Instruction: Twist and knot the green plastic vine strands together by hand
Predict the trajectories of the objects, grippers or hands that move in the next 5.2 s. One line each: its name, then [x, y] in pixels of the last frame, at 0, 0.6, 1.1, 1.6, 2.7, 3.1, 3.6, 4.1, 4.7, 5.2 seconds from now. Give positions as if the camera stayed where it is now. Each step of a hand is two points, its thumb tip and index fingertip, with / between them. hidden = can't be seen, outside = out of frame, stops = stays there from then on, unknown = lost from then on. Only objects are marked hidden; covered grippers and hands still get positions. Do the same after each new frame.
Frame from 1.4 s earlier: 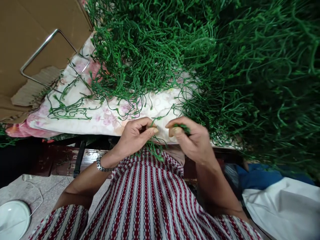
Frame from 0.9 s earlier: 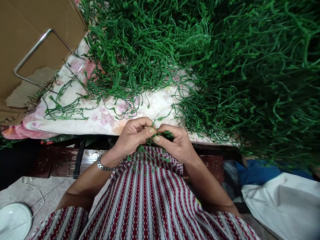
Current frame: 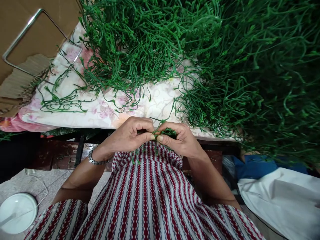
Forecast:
bunch of green plastic vine strands: [155, 137] [155, 133] [156, 131] [156, 135] [155, 136] [152, 142] [152, 147] [154, 144] [156, 133] [160, 128]
left hand: [155, 135]/[147, 140] [157, 132]/[149, 136] [157, 131]/[155, 136] [154, 132]/[149, 137] [159, 132]/[154, 133] [156, 127]/[153, 132] [155, 126]/[154, 133] [153, 121]/[151, 128] [154, 119]/[155, 124] [160, 120]/[160, 126]
right hand: [156, 137]/[157, 137] [159, 132]/[157, 128] [165, 135]/[153, 124] [158, 135]/[159, 137] [151, 138]/[156, 136] [155, 139]/[159, 142] [160, 140]/[161, 141] [158, 137]/[159, 140] [164, 126]/[163, 130] [154, 130]/[159, 134]

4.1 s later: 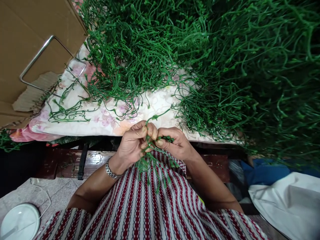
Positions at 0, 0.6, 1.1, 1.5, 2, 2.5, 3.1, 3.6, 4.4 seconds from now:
bunch of green plastic vine strands: [151, 150] [153, 139] [157, 134] [153, 144] [153, 149] [150, 149] [152, 149] [153, 137] [155, 138]
left hand: [150, 128]/[149, 135] [151, 126]/[152, 130] [156, 127]/[157, 132] [150, 124]/[149, 130] [147, 126]/[144, 137] [151, 132]/[146, 141] [144, 126]/[138, 138] [148, 127]/[147, 136] [144, 125]/[143, 135]
right hand: [155, 143]/[157, 146] [161, 132]/[160, 136] [153, 137]/[158, 140] [153, 142]/[154, 147] [152, 147]/[146, 149] [149, 150]/[152, 153] [158, 143]/[156, 150] [148, 142]/[155, 141] [152, 140]/[154, 141]

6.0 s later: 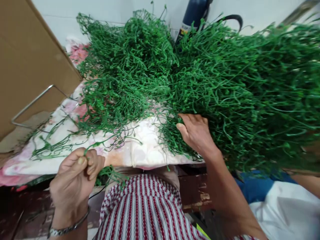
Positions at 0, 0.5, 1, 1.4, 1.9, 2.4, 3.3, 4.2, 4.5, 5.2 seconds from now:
bunch of green plastic vine strands: [102, 170] [96, 172] [104, 173] [107, 165] [91, 177] [88, 172] [111, 162] [120, 163] [125, 165] [123, 171]
left hand: [88, 159]/[87, 165] [89, 157]/[91, 164] [101, 157]/[102, 164] [90, 152]/[88, 151] [54, 152]/[65, 156] [56, 153]/[70, 160] [108, 208]/[122, 202] [118, 164]/[121, 165] [122, 167]/[123, 167] [122, 169]/[124, 173]
right hand: [177, 124]/[178, 116] [190, 127]/[188, 119] [143, 142]/[142, 141] [158, 185]/[152, 189] [204, 119]/[201, 110] [142, 161]/[130, 147] [124, 159]/[121, 151] [129, 174]/[121, 157] [124, 170]/[121, 161] [127, 172]/[125, 166]

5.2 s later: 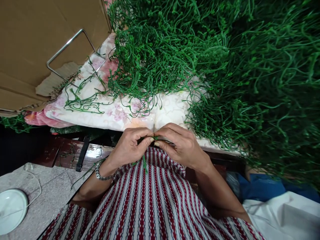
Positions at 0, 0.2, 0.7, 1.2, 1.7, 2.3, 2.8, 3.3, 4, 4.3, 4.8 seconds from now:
bunch of green plastic vine strands: [153, 140] [154, 142] [152, 142] [154, 141] [155, 143] [157, 146] [154, 146] [158, 144] [157, 147] [157, 169] [159, 166]
left hand: [152, 138]/[153, 142] [150, 138]/[155, 141] [156, 142]/[156, 140] [152, 140]/[155, 140] [153, 142]/[154, 144] [157, 144]/[161, 144] [156, 140]/[155, 141] [153, 144]/[149, 152] [156, 144]/[150, 152] [157, 163]/[150, 172] [160, 168]/[155, 173]
right hand: [158, 141]/[155, 136] [159, 141]/[156, 139] [158, 141]/[158, 140] [160, 141]/[157, 141] [158, 145]/[161, 148] [168, 140]/[162, 142] [154, 146]/[155, 140] [160, 144]/[159, 145] [161, 146]/[156, 145] [163, 169]/[166, 173] [166, 168]/[164, 174]

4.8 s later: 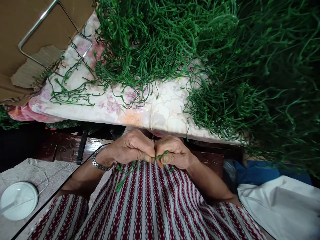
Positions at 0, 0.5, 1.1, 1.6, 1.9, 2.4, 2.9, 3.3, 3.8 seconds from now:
bunch of green plastic vine strands: [154, 159] [157, 141] [155, 130] [151, 147] [147, 161] [154, 130] [152, 137] [149, 142] [150, 156]
left hand: [155, 161]/[151, 166] [151, 136]/[154, 142] [153, 124]/[154, 125] [150, 145]/[139, 150] [149, 155]/[137, 161] [153, 130]/[147, 132] [146, 135]/[145, 139] [144, 139]/[139, 144] [143, 149]/[140, 155]
right hand: [162, 161]/[160, 166] [192, 140]/[184, 149] [150, 131]/[155, 135] [149, 149]/[161, 151] [157, 162]/[168, 164] [149, 135]/[149, 133] [150, 138]/[148, 140] [155, 141]/[152, 146] [164, 150]/[165, 156]

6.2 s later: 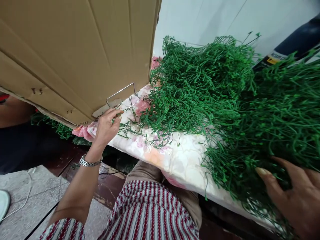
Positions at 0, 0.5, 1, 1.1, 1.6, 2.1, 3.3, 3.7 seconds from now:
small tangle of green plastic vine strands: hidden hidden hidden hidden hidden [157, 134] [170, 165] [176, 165]
left hand: [119, 117]/[124, 113] [123, 134]/[133, 129] [133, 136]/[137, 129] [133, 135]/[137, 129] [121, 126]/[124, 125] [138, 140]/[142, 120] [161, 182]/[169, 184] [173, 163]/[180, 158]

